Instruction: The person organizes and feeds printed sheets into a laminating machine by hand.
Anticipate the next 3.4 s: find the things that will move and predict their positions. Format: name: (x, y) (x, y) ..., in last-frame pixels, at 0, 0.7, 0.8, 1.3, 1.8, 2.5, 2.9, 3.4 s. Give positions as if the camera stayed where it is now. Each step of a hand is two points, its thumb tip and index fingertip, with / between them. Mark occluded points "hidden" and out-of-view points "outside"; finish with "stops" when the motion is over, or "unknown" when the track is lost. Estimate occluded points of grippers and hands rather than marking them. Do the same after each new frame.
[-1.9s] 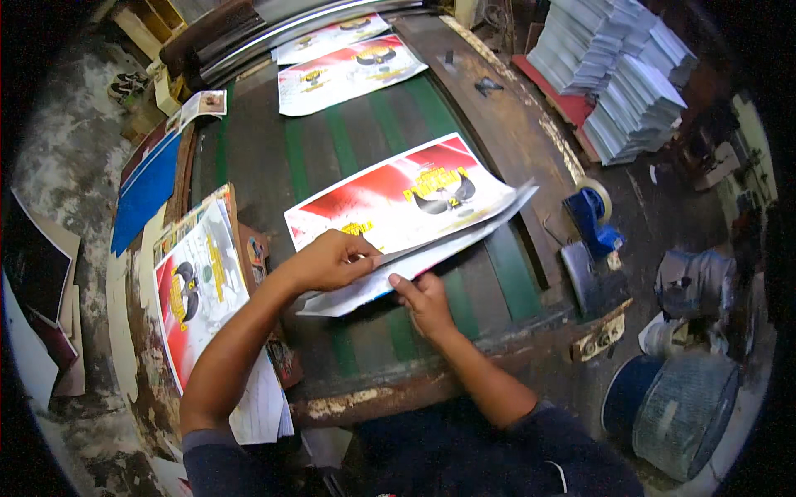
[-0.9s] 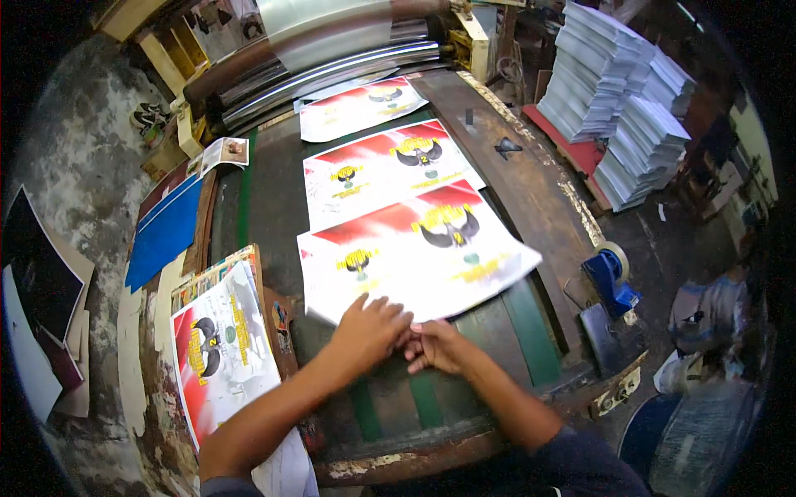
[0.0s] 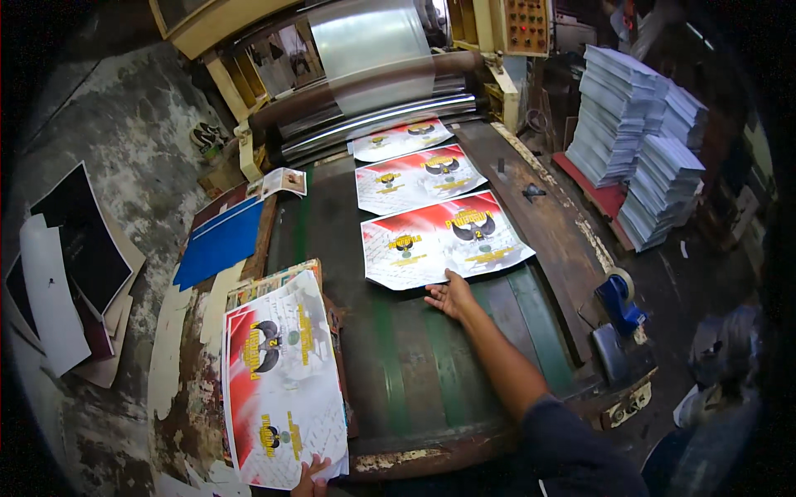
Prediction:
red and white printed sheet: (444, 240) (427, 220) stops
red and white printed sheet: (284, 379) (406, 347) (440, 333) (458, 289) (426, 253) stops
red and white printed sheet: hidden (278, 388) (278, 388) (275, 391) (407, 389) (471, 338) (460, 306) (435, 384)
red and white printed sheet: hidden hidden hidden hidden (264, 413) (264, 413) (271, 408) (410, 407)
left hand: (319, 479)/(319, 463) (380, 481)/(335, 441) (377, 484)/(327, 442) (286, 459)/(301, 446) (386, 484)/(378, 466) (330, 467)/(333, 454) (277, 463)/(295, 451) (393, 495)/(370, 464)
right hand: (448, 269)/(433, 278) (442, 377)/(437, 386) (448, 371)/(443, 377) (455, 318)/(443, 328) (439, 411)/(433, 423) (471, 363)/(457, 374) (466, 333)/(453, 340) (446, 426)/(438, 432)

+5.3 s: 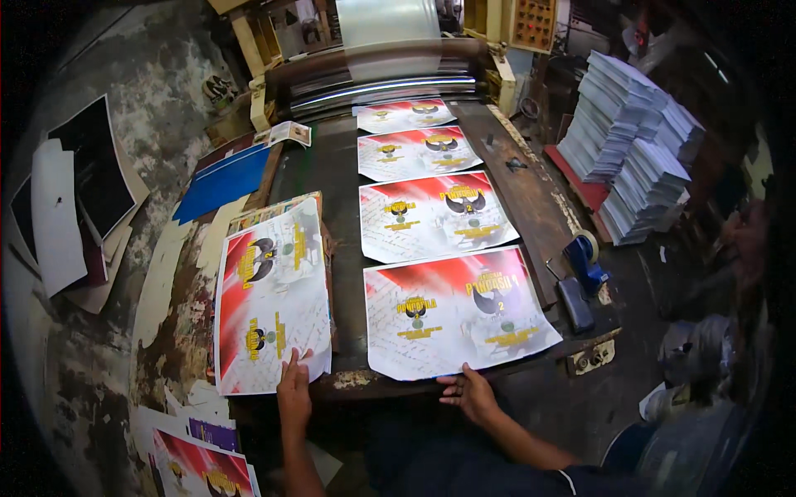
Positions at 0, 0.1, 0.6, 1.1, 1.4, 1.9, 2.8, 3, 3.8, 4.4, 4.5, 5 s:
red and white printed sheet: (458, 311) (455, 304) (440, 148) stops
red and white printed sheet: (271, 301) (270, 301) (419, 320) (461, 344) (467, 350) (457, 319) (442, 247) (442, 247) (447, 226) (468, 195) stops
red and white printed sheet: hidden hidden (273, 307) (273, 307) (273, 307) (284, 313) (471, 303) (475, 295) (475, 301) (496, 258) (497, 258) (507, 270)
left hand: (298, 367)/(304, 356) (278, 366)/(289, 357) (376, 416)/(373, 410) (356, 405)/(317, 354) (321, 382)/(318, 360) (331, 381)/(315, 360) (377, 220)/(371, 220) (363, 180)/(353, 194) (371, 209)/(341, 221) (389, 226)/(372, 222) (376, 260)/(359, 242) (376, 409)/(363, 386)
right hand: (466, 367)/(450, 372) (468, 364)/(455, 363) (465, 364)/(452, 362) (471, 392)/(460, 398) (473, 398)/(461, 406) (473, 370)/(457, 377) (456, 383)/(445, 389) (451, 401)/(442, 417) (441, 406)/(428, 426) (468, 356)/(456, 354) (471, 348)/(461, 346) (479, 328)/(477, 326)

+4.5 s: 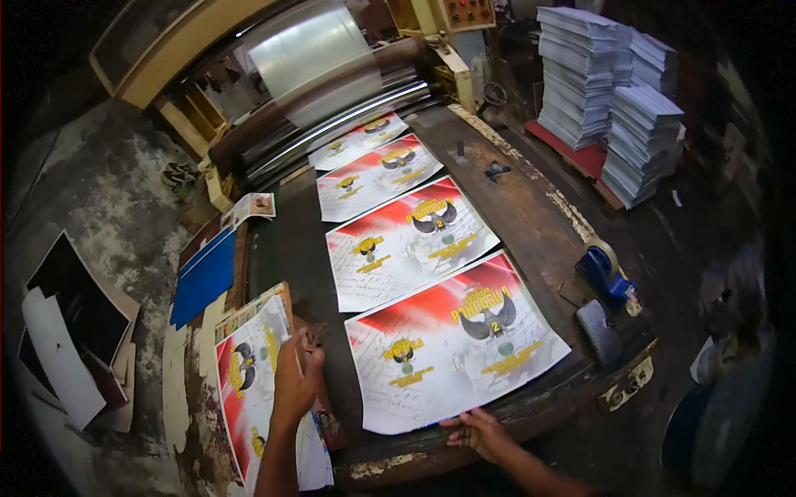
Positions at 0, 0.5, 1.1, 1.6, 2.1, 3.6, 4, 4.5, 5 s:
red and white printed sheet: (257, 388) (257, 388) (429, 430) (498, 417) (514, 417) stops
red and white printed sheet: hidden hidden outside outside outside (518, 398) (502, 363) stops
red and white printed sheet: hidden hidden hidden hidden (302, 465) (410, 487) (515, 467) (539, 446) (539, 449)
left hand: (320, 354)/(300, 333) (367, 495)/(349, 476) outside (403, 491)/(372, 471) outside/(424, 496) outside outside (448, 494)/(413, 479) outside
right hand: (465, 414)/(455, 409) (474, 383)/(473, 378) (486, 433)/(474, 425) (506, 424)/(498, 427) (519, 413)/(507, 405) (547, 438)/(536, 430) (541, 450)/(531, 447) (547, 471)/(538, 467) (550, 469)/(540, 467)

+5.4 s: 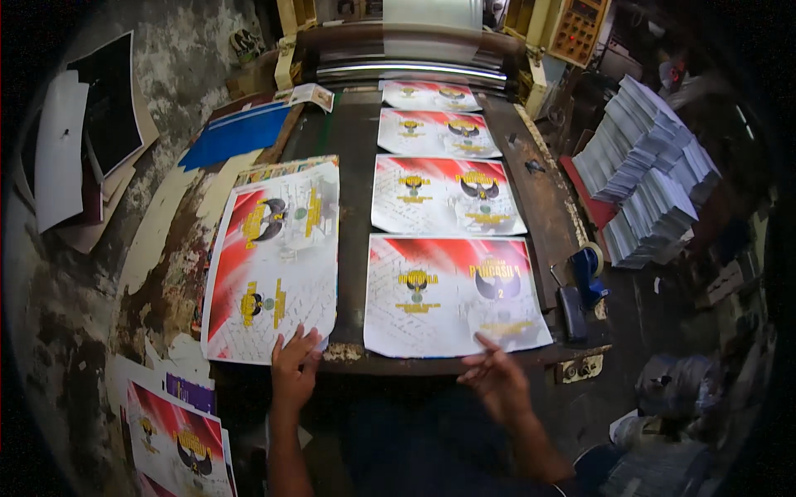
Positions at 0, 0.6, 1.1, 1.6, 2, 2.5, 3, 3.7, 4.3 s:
red and white printed sheet: (454, 296) (454, 296) (454, 296) (461, 231) (491, 233) stops
red and white printed sheet: (274, 263) (290, 277) (297, 283) (304, 273) (395, 279) (460, 291) (445, 121) stops
red and white printed sheet: hidden hidden hidden hidden (312, 268) (317, 285) (398, 293) (471, 338) (477, 292)
red and white printed sheet: hidden hidden hidden hidden hidden hidden (293, 274) (322, 280) (326, 280)
left hand: (319, 350)/(319, 337) (335, 363)/(334, 350) (343, 364)/(342, 352) (305, 349)/(312, 340) (387, 374)/(386, 359) (343, 355)/(342, 343) (379, 375)/(379, 372) (338, 331)/(319, 319) (333, 346)/(324, 331)

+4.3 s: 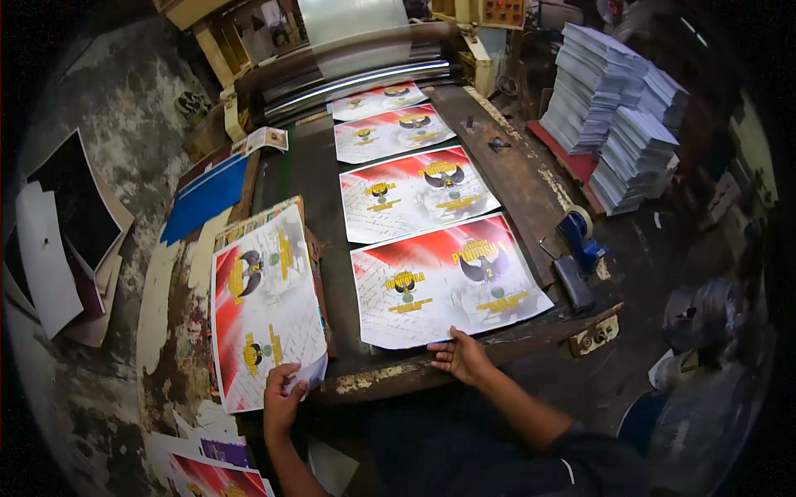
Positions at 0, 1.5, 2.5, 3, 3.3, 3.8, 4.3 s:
red and white printed sheet: (448, 280) (383, 159) stops
red and white printed sheet: (267, 311) (457, 314) (404, 116) stops
red and white printed sheet: hidden (263, 315) (455, 339) (461, 336) (447, 314) (434, 150) (434, 150)
red and white printed sheet: hidden hidden (261, 310) (262, 308) (254, 307) (242, 301) (263, 305)
left hand: (305, 383)/(294, 367) (327, 389)/(309, 362) (338, 394)/(313, 362) (325, 384)/(309, 364) (319, 373)/(316, 363) (276, 378)/(287, 370) (319, 374)/(320, 369)
right hand: (453, 327)/(439, 336) (461, 361)/(449, 371) (473, 383)/(462, 391) (483, 384)/(468, 393) (486, 365)/(470, 372) (344, 286)/(340, 277) (264, 243)/(280, 219)

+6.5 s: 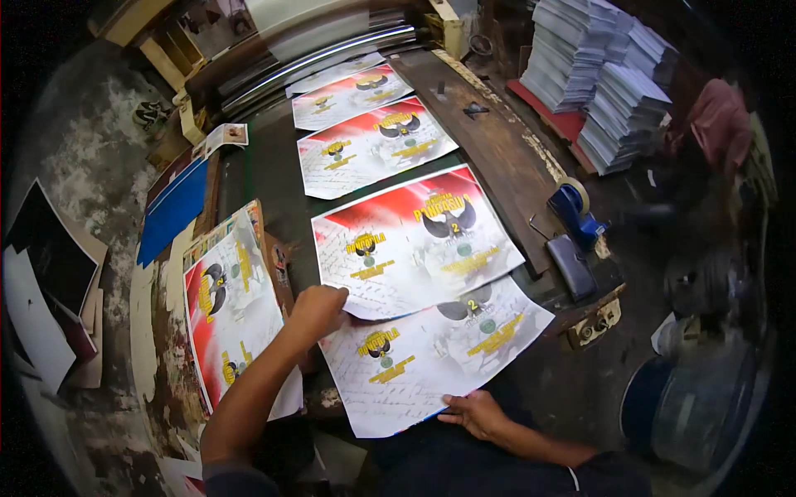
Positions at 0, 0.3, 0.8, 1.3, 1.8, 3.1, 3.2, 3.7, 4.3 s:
red and white printed sheet: (417, 242) (410, 214) (288, 64) stops
red and white printed sheet: (435, 352) (426, 345) (436, 327) (416, 299) (419, 293) (431, 296) (427, 289) (415, 252) (405, 228)
red and white printed sheet: hidden hidden hidden (450, 396) (389, 218) (311, 120) stops
red and white printed sheet: (234, 313) (234, 313) (234, 313) (234, 313) (234, 313) (234, 313) (234, 313) (223, 331) (249, 319)
left hand: (344, 316)/(338, 308) (337, 285)/(331, 278) (431, 400)/(439, 361) (420, 378)/(413, 368) (413, 367)/(416, 348) (293, 409)/(267, 378) (303, 419)/(279, 389) (281, 415)/(280, 401) (272, 409)/(279, 417)
right hand: (449, 394)/(445, 387) (450, 404)/(443, 403) (447, 396)/(440, 399) (440, 383)/(434, 387) (435, 309)/(417, 307) (454, 347)/(433, 362) (453, 338)/(433, 352) (436, 302)/(423, 310) (431, 325)/(417, 327)

